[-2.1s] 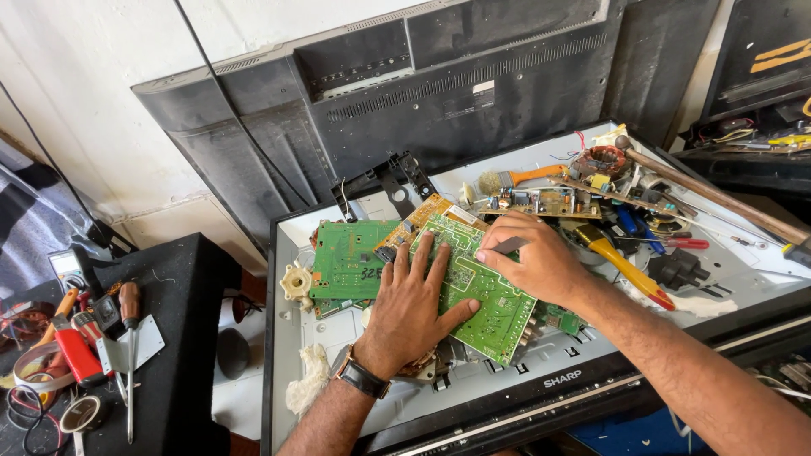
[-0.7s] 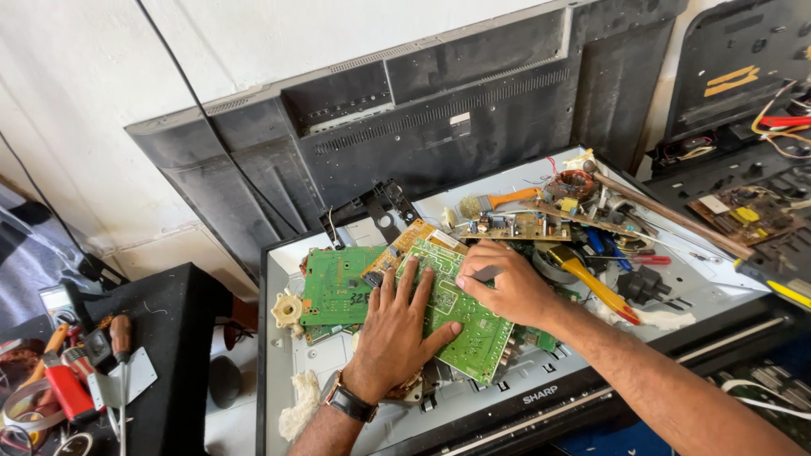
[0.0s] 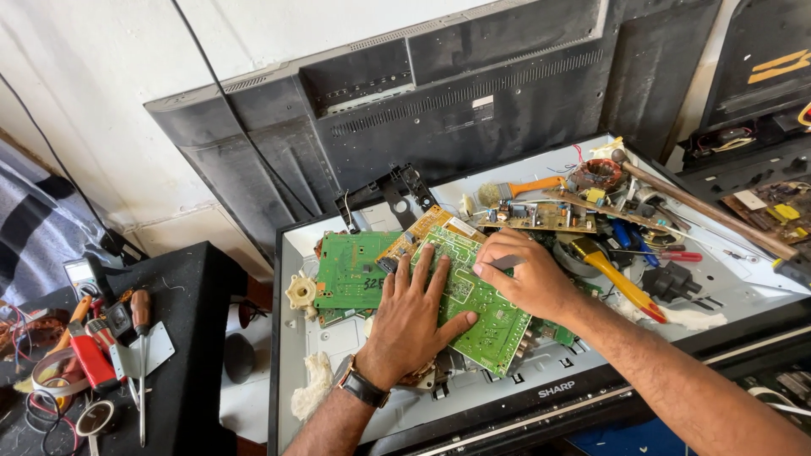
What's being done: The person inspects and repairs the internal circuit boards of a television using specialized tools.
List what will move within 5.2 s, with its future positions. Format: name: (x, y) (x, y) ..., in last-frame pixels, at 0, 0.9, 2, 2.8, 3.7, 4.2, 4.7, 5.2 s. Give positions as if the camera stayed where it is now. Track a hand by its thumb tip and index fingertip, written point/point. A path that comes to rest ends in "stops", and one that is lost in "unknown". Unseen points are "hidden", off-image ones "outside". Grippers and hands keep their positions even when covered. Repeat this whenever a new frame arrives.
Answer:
small gray metal scraping blade: (502, 263) (499, 264) (503, 238) (503, 239) (502, 247) stops
right hand: (474, 267)/(485, 277) (474, 265)/(488, 283) (476, 251)/(476, 258) (482, 252)/(475, 247) (484, 264)/(476, 249) (480, 264)/(475, 259) stops

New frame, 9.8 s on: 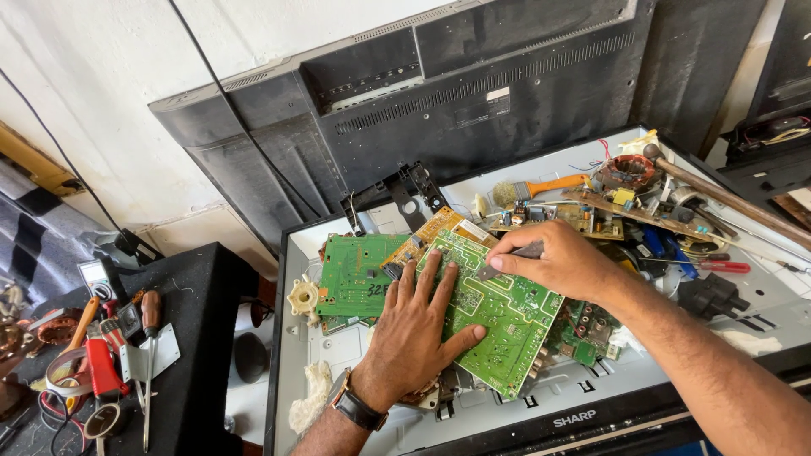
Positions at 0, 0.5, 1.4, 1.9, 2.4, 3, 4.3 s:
small gray metal scraping blade: (513, 256) (511, 259) (506, 259) (503, 274) (507, 274) (509, 254) (490, 285)
right hand: (493, 264)/(486, 262) (489, 268)/(483, 267) (492, 268)/(482, 262) (485, 283)/(480, 275) (490, 285)/(490, 289) (488, 256)/(477, 253) (476, 291)/(463, 271)

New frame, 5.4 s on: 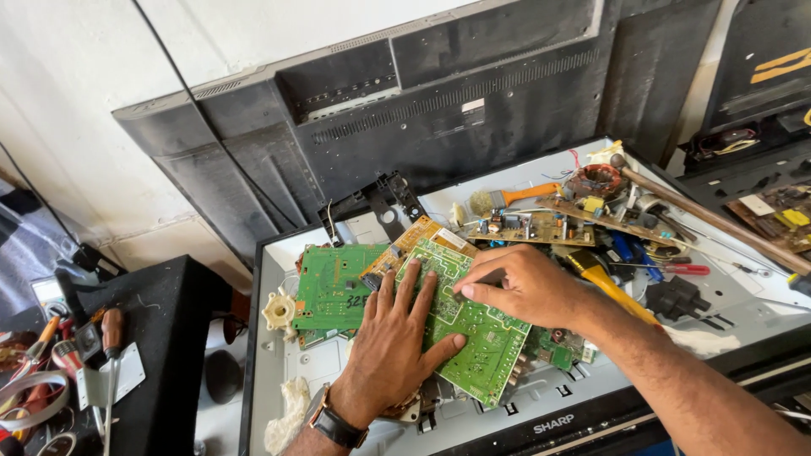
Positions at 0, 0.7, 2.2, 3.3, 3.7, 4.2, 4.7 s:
right hand: (462, 293)/(451, 289) (463, 287)/(451, 286) (473, 286)/(473, 278) (457, 287)/(469, 290) stops

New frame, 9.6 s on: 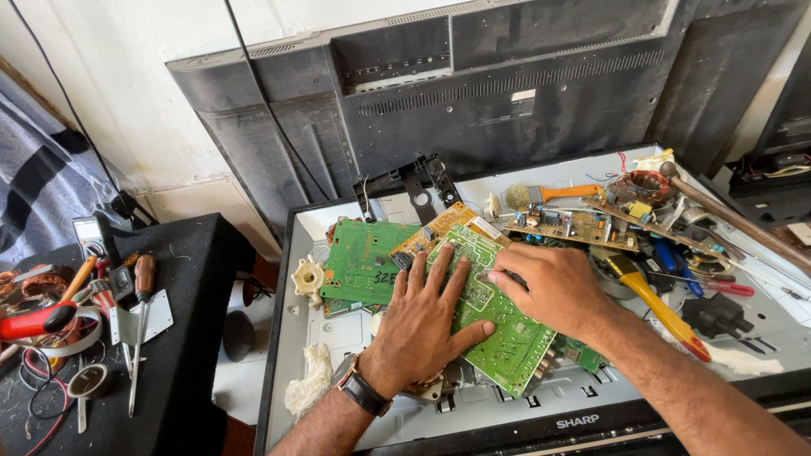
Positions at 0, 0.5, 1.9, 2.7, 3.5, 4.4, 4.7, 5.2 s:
small gray metal scraping blade: (509, 277) (510, 277) (500, 284) (499, 286) (501, 290) (489, 298) stops
right hand: (492, 274)/(502, 276) (492, 274)/(505, 276) (495, 284)/(506, 288) (492, 292)/(492, 284) (493, 294)/(490, 283) (485, 305)/(484, 291) (485, 304)/(483, 287) (492, 291)/(500, 293)

